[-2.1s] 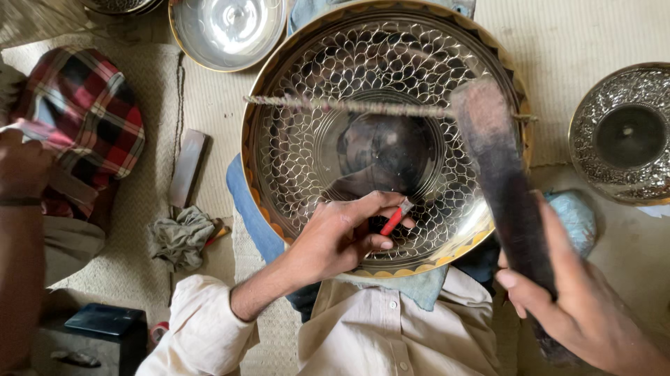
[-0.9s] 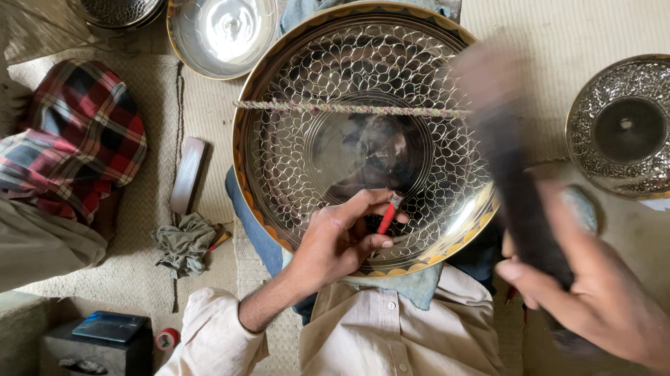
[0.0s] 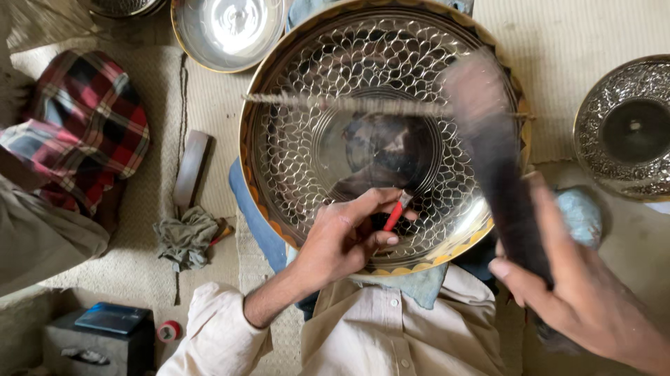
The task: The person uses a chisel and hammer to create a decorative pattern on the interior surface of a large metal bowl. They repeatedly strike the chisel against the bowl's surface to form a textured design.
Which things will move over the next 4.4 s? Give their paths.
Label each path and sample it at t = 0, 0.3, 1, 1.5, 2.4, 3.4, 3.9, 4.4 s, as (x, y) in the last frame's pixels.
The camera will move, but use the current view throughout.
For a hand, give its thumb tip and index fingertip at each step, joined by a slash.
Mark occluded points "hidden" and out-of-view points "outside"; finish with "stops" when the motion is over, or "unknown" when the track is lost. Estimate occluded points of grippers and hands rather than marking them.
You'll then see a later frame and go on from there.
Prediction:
dark wooden mallet: (510, 193) (465, 218) (479, 222) (513, 203) (611, 163) (487, 203) (548, 170) (477, 211)
left hand: (389, 236)/(404, 194) (387, 240)/(397, 199) (391, 239)/(404, 195) (391, 241)/(402, 200) (386, 241)/(395, 205) (386, 241)/(396, 205) (386, 236)/(395, 200) (391, 238)/(398, 200)
right hand: (500, 258)/(534, 174) (498, 289)/(494, 209) (493, 277)/(500, 195) (502, 274)/(522, 203) (523, 276)/(560, 199) (505, 273)/(523, 191) (520, 261)/(547, 182) (501, 266)/(508, 187)

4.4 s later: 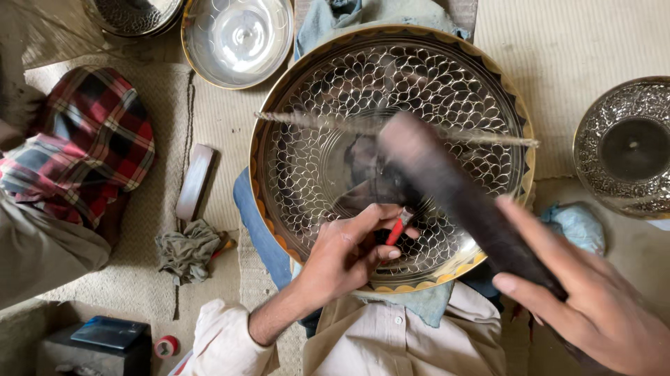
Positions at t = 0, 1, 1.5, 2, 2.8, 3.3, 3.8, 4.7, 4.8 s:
red-handled chisel: (398, 229) (399, 228) (221, 119) (265, 92) (352, 207) (379, 216) (385, 220) stops
dark wooden mallet: (482, 221) (519, 200) (623, 123) (599, 73) (602, 199) (587, 203) (611, 227) (510, 196) (494, 193)
left hand: (396, 248)/(403, 210) (394, 246)/(401, 211) (225, 129)/(210, 102) (254, 108)/(260, 81) (360, 223)/(354, 187) (367, 232)/(386, 195) (373, 235)/(394, 201) stops
right hand: (506, 277)/(511, 198) (511, 272)/(526, 197) (538, 181)/(579, 160) (520, 134)/(589, 102) (508, 231)/(548, 202) (521, 286)/(559, 246) (532, 266)/(548, 241) (513, 269)/(541, 185) (510, 275)/(516, 201)

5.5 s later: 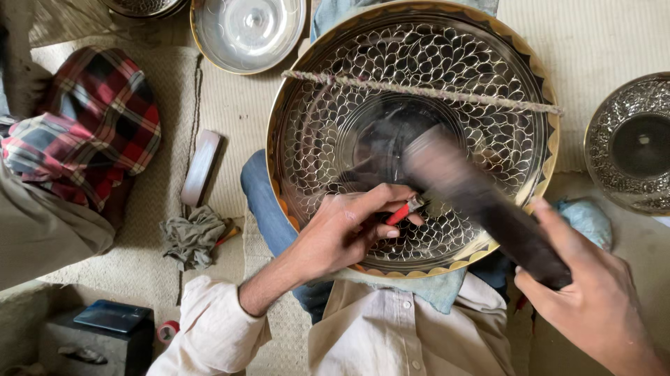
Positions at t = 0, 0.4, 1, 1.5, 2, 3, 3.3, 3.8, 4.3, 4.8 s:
dark wooden mallet: (490, 207) (496, 211) (513, 210) (577, 189) (560, 172) (471, 205) (490, 204) (537, 181) (485, 213) (480, 218)
right hand: (520, 269)/(542, 199) (521, 275)/(541, 202) (527, 277)/(559, 208) (556, 259)/(598, 231) (524, 254)/(581, 176) (520, 273)/(514, 207) (521, 271)/(536, 191) (524, 263)/(569, 175) (526, 271)/(536, 202) (527, 271)/(528, 211)

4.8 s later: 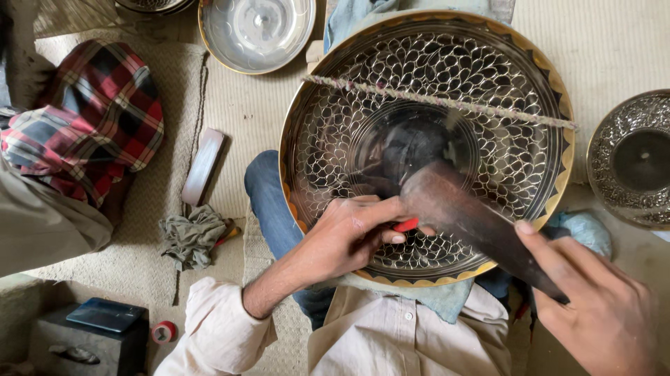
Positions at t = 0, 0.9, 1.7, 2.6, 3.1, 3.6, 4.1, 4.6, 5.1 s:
red-handled chisel: (407, 225) (393, 206) (408, 215) (410, 216) (409, 217) (411, 215) (410, 217) (414, 217) (417, 216)
dark wooden mallet: (484, 228) (533, 242) (622, 232) (500, 193) (642, 170) (510, 195) (485, 216) (538, 193) (549, 182)
left hand: (381, 236)/(425, 205) (391, 227)/(402, 194) (393, 232)/(421, 194) (393, 233)/(420, 199) (390, 231)/(416, 199) (396, 229)/(421, 197) (395, 231)/(424, 196) stops
right hand: (528, 282)/(532, 224) (515, 275)/(567, 236) (543, 267)/(562, 250) (534, 262)/(548, 185) (554, 242)/(568, 225) (536, 259)/(552, 176) (530, 266)/(532, 191) (534, 264)/(559, 176) (543, 253)/(574, 174)

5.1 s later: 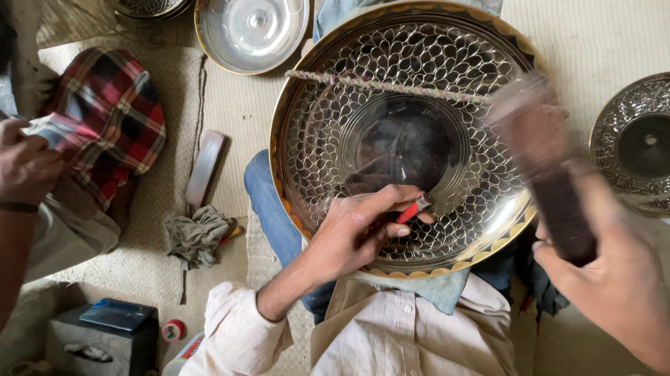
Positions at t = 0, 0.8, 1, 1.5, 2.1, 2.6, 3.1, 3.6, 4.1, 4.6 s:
red-handled chisel: (410, 211) (402, 208) (390, 194) (419, 217) (423, 213) (421, 212) (423, 212) (423, 215) (420, 219) (411, 189)
dark wooden mallet: (546, 172) (635, 159) (503, 190) (591, 217) (555, 196) (499, 208) (557, 184) (500, 209) (499, 218) (543, 205)
left hand: (388, 230)/(419, 192) (387, 221)/(410, 186) (392, 214)/(402, 182) (398, 221)/(435, 199) (406, 224)/(440, 197) (402, 222)/(442, 193) (392, 221)/(442, 199) (392, 221)/(445, 202) (388, 225)/(446, 205) (401, 207)/(427, 178)
right hand: (543, 244)/(571, 163) (542, 233)/(566, 208) (534, 243)/(556, 185) (515, 261)/(562, 240) (520, 254)/(556, 208) (524, 252)/(554, 200) (517, 248)/(559, 193) (534, 249)/(546, 191) (542, 257)/(541, 201) (533, 259)/(585, 200)

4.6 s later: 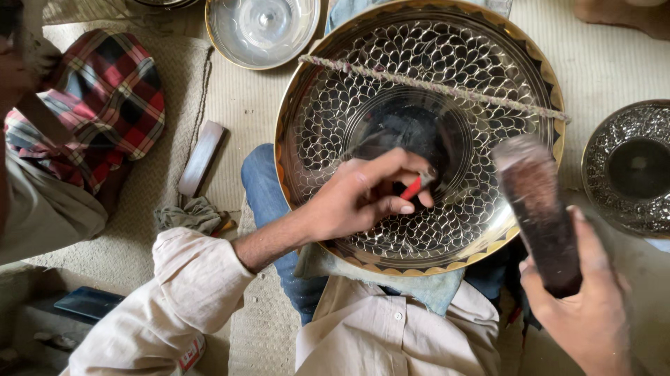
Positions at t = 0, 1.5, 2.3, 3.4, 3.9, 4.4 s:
red-handled chisel: (415, 187) (411, 204) (418, 202) (419, 208) (418, 210) (410, 212)
dark wooden mallet: (539, 214) (483, 208) (574, 178) (596, 182) (495, 215) (560, 243)
left hand: (403, 205)/(431, 176) (404, 214)/(431, 185) (408, 220)/(434, 187) (411, 223)/(440, 193) (409, 220)/(438, 192) (406, 238)/(423, 197)
right hand: (527, 266)/(580, 210) (536, 255)/(524, 198) (517, 248)/(549, 198) (527, 253)/(583, 189) (534, 262)/(534, 208) (493, 269)/(518, 264)

